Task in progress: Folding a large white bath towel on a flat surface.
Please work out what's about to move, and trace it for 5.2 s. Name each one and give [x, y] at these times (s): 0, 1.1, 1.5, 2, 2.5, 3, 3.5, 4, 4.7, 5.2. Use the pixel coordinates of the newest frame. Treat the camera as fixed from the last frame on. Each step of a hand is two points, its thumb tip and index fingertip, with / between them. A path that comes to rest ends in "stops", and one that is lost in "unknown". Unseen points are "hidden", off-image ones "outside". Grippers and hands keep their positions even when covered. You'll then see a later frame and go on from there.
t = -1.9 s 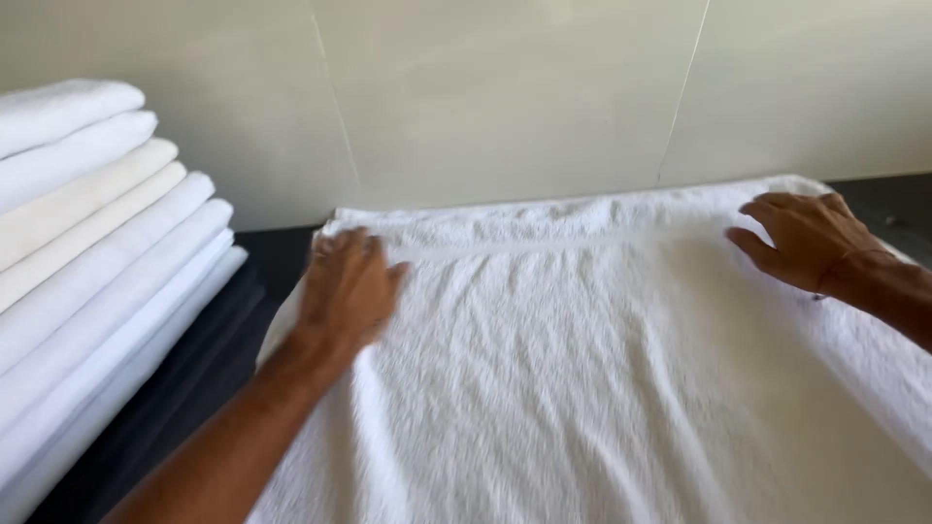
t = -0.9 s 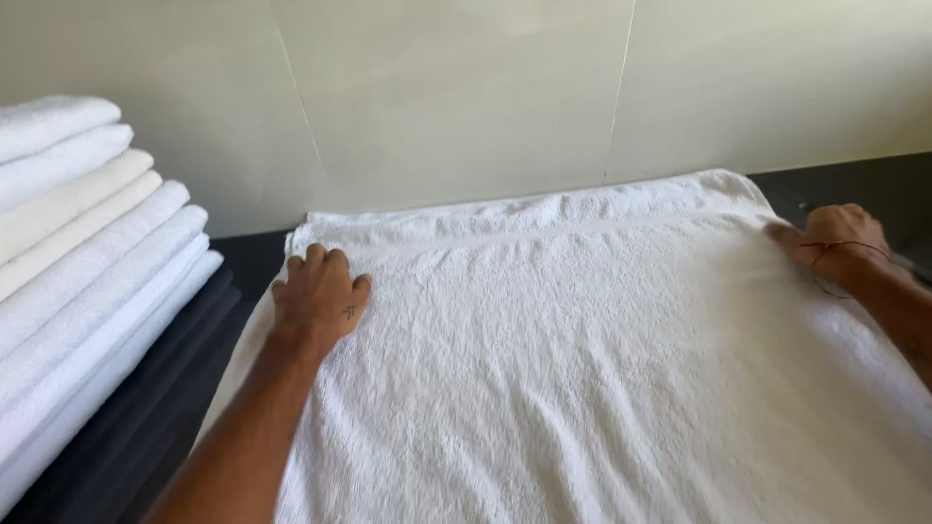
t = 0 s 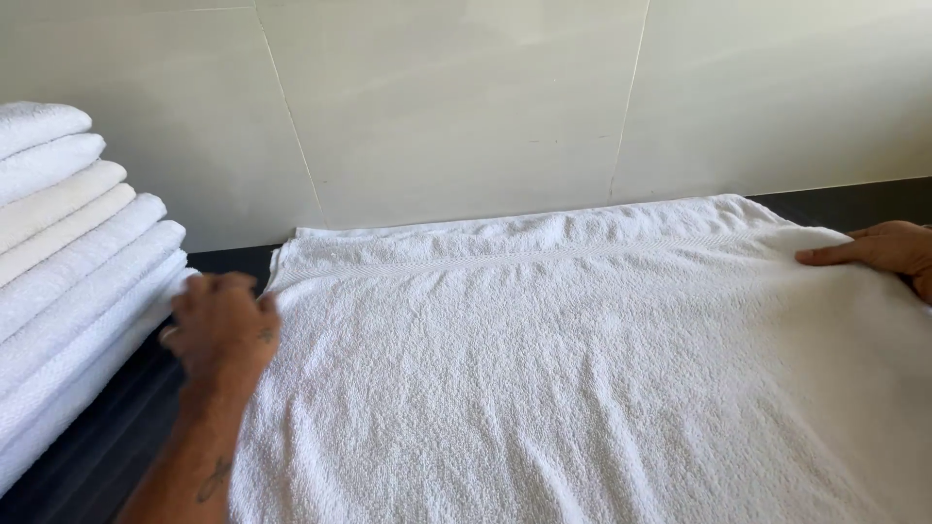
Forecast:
large white bath towel: [561, 376] [530, 360] [542, 358] [540, 346] [535, 339] [539, 335] [539, 337] [529, 325] [536, 340] [532, 342]
left hand: [282, 303]/[254, 297] [266, 301]/[250, 268] [277, 279]/[280, 248] [280, 279]/[292, 237] [284, 263]/[291, 230] [278, 270]/[278, 244] [279, 281]/[287, 256] [245, 242]/[241, 237] [358, 273]/[337, 255] [431, 291]/[375, 254]
right hand: [857, 247]/[887, 248] [776, 236]/[773, 229] [791, 235]/[763, 206] [774, 254]/[757, 229] [737, 220]/[773, 185] [734, 213]/[761, 205] [747, 195]/[754, 187] [746, 179]/[755, 174] [685, 216]/[698, 202] [595, 247]/[632, 215]

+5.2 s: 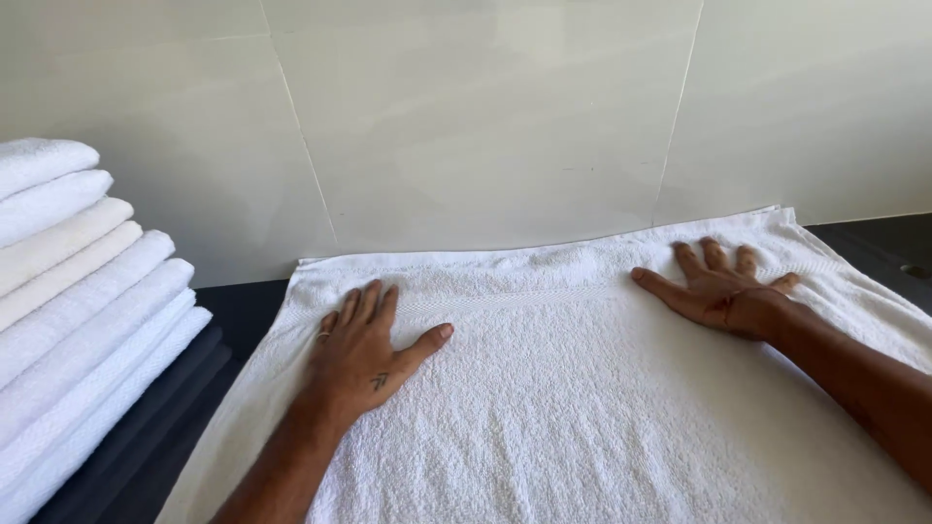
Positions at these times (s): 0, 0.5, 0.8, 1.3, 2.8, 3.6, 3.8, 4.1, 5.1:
large white bath towel: [565, 390] [562, 393] [564, 390] [565, 389] [567, 384] [572, 383] [587, 412] [586, 443] [593, 451]
left hand: [451, 333]/[389, 286] [447, 346]/[390, 306] [449, 327]/[402, 286] [340, 312]/[301, 289] [462, 299]/[435, 265] [378, 304]/[332, 278] [361, 309]/[336, 312] [421, 365]/[376, 331] [404, 433]/[340, 367]
right hand: [636, 281]/[677, 243] [641, 293]/[678, 256] [651, 287]/[661, 249] [706, 280]/[724, 245] [569, 296]/[562, 258] [778, 253]/[787, 223] [714, 269]/[737, 243] [674, 344]/[682, 301] [797, 390]/[805, 327]

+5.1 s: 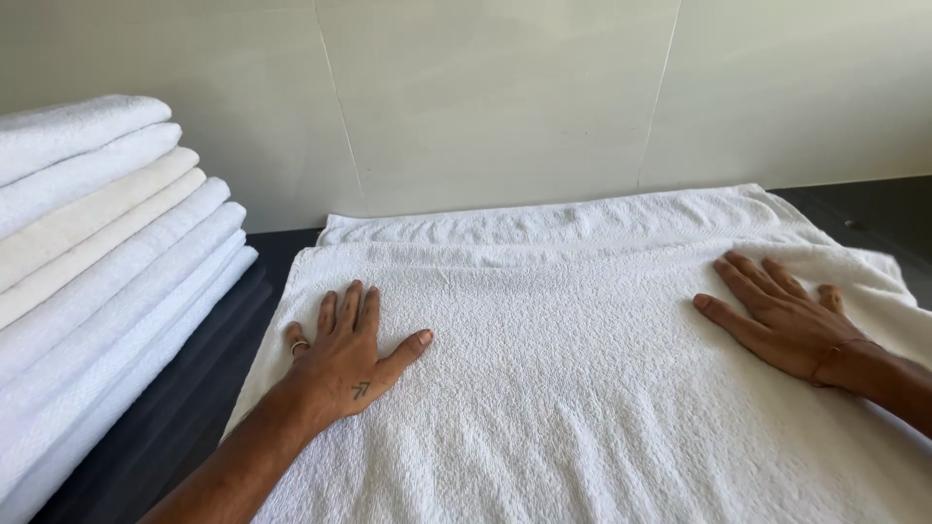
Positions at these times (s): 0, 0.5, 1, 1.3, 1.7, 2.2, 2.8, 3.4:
large white bath towel: [582, 364] [579, 337] [595, 342] [602, 354] [595, 360] [595, 322] [581, 321] [590, 317]
left hand: [426, 340]/[369, 293] [424, 286]/[368, 250] [404, 260]/[378, 248] [465, 350]/[456, 321] outside/[481, 402] [391, 334]/[389, 315] [464, 391]/[458, 338] [355, 333]/[333, 308]
right hand: [758, 318]/[772, 269] [753, 260]/[762, 225] [682, 244]/[694, 226] [634, 337]/[631, 316] outside/[638, 422] [678, 344]/[661, 329] [633, 326]/[645, 290] [666, 295]/[669, 276]

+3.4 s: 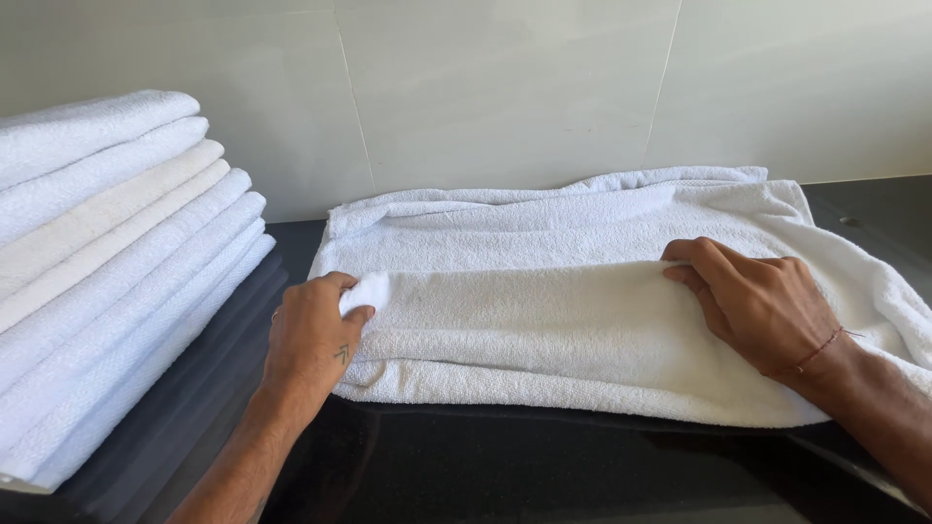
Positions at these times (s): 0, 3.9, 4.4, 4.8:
large white bath towel: [597, 298] [602, 390] [598, 389] [596, 371]
left hand: [373, 312]/[352, 290] [275, 477]/[239, 426] [384, 457]/[338, 384] [417, 358]/[380, 336]
right hand: [669, 278]/[673, 260] outside [849, 351]/[834, 332] [835, 266]/[834, 266]

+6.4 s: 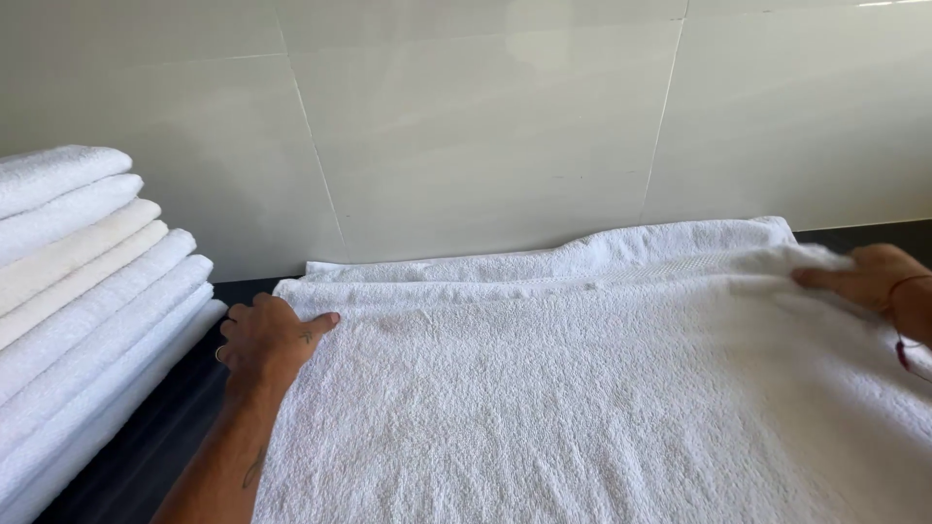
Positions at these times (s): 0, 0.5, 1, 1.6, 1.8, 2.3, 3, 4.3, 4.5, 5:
left hand: [337, 321]/[265, 314] [308, 297]/[277, 297] [307, 313]/[277, 277] [296, 338]/[274, 310] [389, 336]/[361, 291] [441, 371]/[399, 318] [460, 305]/[415, 278] [425, 303]/[393, 283] [495, 301]/[484, 274] [473, 305]/[428, 263]
right hand: [780, 283]/[838, 294] [800, 284]/[842, 282] [815, 289]/[856, 242] [845, 301]/[825, 264] [702, 297]/[697, 260] [689, 340]/[679, 285] [690, 338]/[685, 280] [657, 275]/[673, 258] [626, 276]/[636, 259] [662, 274]/[668, 241]

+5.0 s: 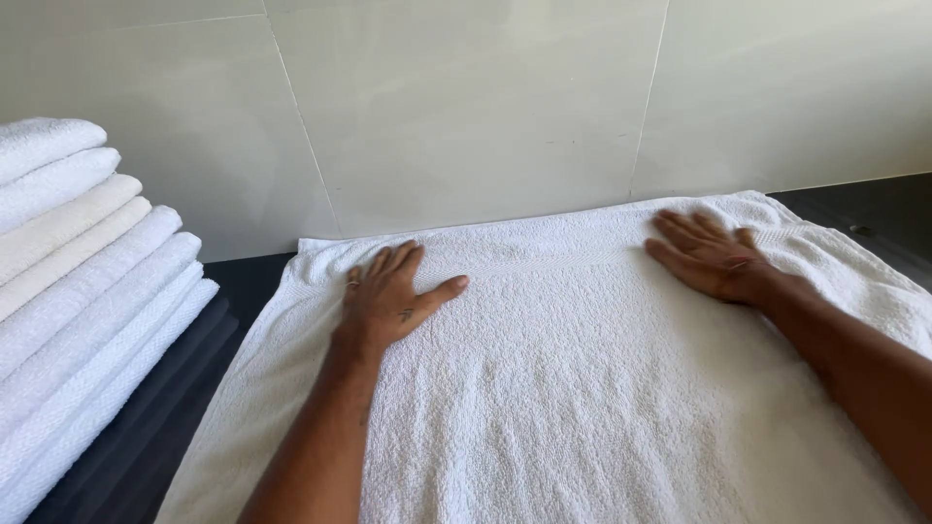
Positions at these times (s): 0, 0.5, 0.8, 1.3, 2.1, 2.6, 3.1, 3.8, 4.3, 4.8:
large white bath towel: [556, 370] [552, 363] [553, 365] [555, 363] [558, 379] [576, 406] [565, 397] [551, 340] [550, 345] [563, 364]
left hand: [465, 285]/[416, 244] [440, 290]/[386, 252] [399, 288]/[356, 256] [391, 281]/[359, 257] [498, 309]/[455, 267] [449, 395]/[389, 346] [430, 370]/[378, 315] [405, 269]/[380, 244] [340, 271]/[335, 260] [522, 306]/[480, 261]
right hand: [651, 249]/[655, 216] [681, 250]/[689, 215] [686, 255]/[695, 220] [678, 248]/[692, 218] [694, 266]/[702, 231] [717, 334]/[736, 289] [678, 324]/[693, 273] [635, 253]/[649, 222] [721, 233]/[744, 219] [581, 288]/[582, 245]

